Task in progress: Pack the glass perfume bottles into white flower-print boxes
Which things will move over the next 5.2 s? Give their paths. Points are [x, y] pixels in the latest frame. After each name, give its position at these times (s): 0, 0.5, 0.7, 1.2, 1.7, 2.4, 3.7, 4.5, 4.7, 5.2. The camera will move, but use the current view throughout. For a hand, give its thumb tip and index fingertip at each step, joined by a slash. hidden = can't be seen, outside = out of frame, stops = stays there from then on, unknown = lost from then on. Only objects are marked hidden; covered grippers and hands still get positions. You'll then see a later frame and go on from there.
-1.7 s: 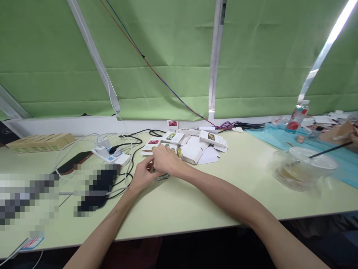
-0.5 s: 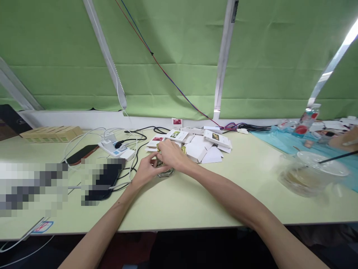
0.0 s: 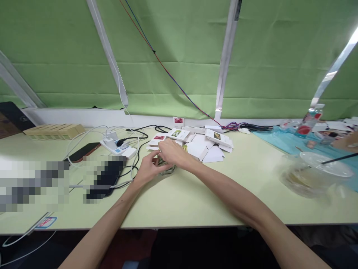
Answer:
left hand: [172, 164]/[165, 158] [172, 164]/[165, 160] [172, 164]/[166, 158] [171, 160]/[168, 157] [171, 160]/[168, 154] [169, 157]/[167, 154] [164, 153]/[166, 152] [164, 157]/[166, 157] stops
right hand: [165, 152]/[162, 154] [164, 151]/[162, 152] [165, 150]/[163, 151] [166, 150]/[164, 150] [165, 148]/[165, 149] [165, 146]/[167, 146] [194, 178]/[185, 175] [165, 158]/[164, 154] stops

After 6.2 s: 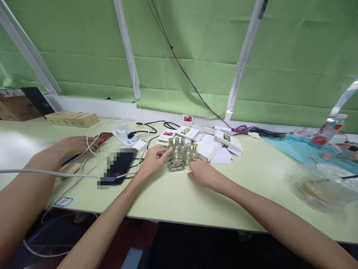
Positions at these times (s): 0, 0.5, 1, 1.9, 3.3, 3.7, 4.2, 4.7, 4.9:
gold bottle cap: [171, 142] [171, 142] hidden hidden [202, 149] hidden hidden hidden hidden
left hand: [172, 150]/[172, 154] [175, 148]/[169, 139] [177, 149]/[176, 148] [179, 149]/[169, 151] [179, 149]/[178, 145] [179, 148]/[178, 146] stops
right hand: [191, 173]/[192, 174] [180, 138]/[184, 143] [169, 143]/[175, 141] [167, 145]/[172, 143] [202, 161]/[205, 154] [203, 154]/[203, 151] [171, 142]/[176, 138] [175, 144]/[176, 142] [175, 140]/[176, 137]

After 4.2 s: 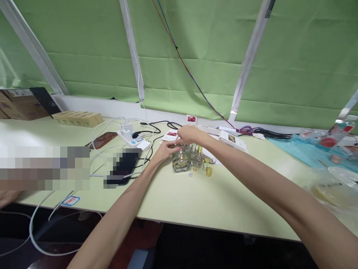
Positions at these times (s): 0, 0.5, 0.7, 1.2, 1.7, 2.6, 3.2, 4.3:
left hand: [184, 148]/[183, 146] [184, 148]/[183, 147] [184, 149]/[183, 148] [184, 148]/[183, 147] [184, 149]/[183, 142] [190, 149]/[189, 147] [190, 150]/[187, 146] [189, 143]/[189, 143]
right hand: [176, 142]/[181, 138] [180, 144]/[181, 142] [181, 140]/[181, 137] [205, 141]/[203, 138] [207, 157]/[203, 152] [184, 143]/[187, 141] [195, 135]/[195, 134] [189, 150]/[185, 139]

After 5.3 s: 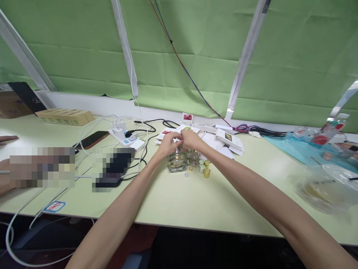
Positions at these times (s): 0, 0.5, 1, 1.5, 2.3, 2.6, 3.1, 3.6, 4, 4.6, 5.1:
left hand: [183, 141]/[185, 142] [183, 141]/[185, 142] [185, 136]/[185, 138] [180, 134]/[180, 136] [163, 155]/[164, 156] [162, 156]/[162, 158] [181, 170]/[183, 172] [183, 177]/[195, 172] [190, 153]/[189, 138] [193, 155]/[192, 145] [191, 155]/[189, 148]
right hand: [183, 151]/[181, 139] [182, 151]/[182, 139] [182, 151]/[182, 138] [180, 150]/[181, 137] [192, 146]/[194, 138] [192, 145]/[195, 138] [194, 139]/[195, 136] [197, 141]/[197, 138] [192, 146]/[194, 142] [187, 146]/[190, 146] [190, 146]/[191, 147]

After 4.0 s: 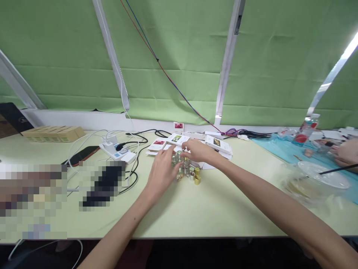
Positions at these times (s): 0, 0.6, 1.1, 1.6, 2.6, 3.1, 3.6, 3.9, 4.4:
left hand: [179, 163]/[177, 148] [183, 165]/[182, 154] [181, 165]/[179, 157] [182, 165]/[179, 157] [182, 160]/[184, 154] [186, 158]/[187, 155] stops
right hand: [181, 155]/[183, 152] [177, 156]/[180, 156] [180, 156]/[181, 156] [182, 155]/[180, 156] [193, 160]/[198, 163] [204, 156]/[203, 161] [194, 159]/[198, 162] [191, 159]/[198, 163] [196, 147]/[201, 153]

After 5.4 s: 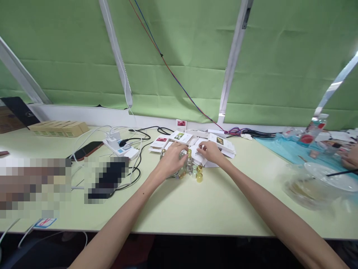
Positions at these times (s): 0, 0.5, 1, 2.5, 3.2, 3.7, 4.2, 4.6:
gold bottle cap: [190, 153] [190, 153] [190, 151] [205, 164] [206, 169] stops
left hand: [187, 154]/[189, 153] [187, 160]/[186, 146] [189, 158]/[189, 153] [190, 159]/[192, 162] [184, 178]/[189, 178] [193, 175]/[195, 170] [196, 179]/[196, 181] [200, 185]/[198, 185]
right hand: [198, 150]/[198, 151] [195, 159]/[195, 159] [188, 152]/[187, 153] [205, 161]/[206, 162] [208, 173]/[204, 168] [209, 172]/[203, 167] [218, 159]/[218, 162] [224, 154]/[226, 159]

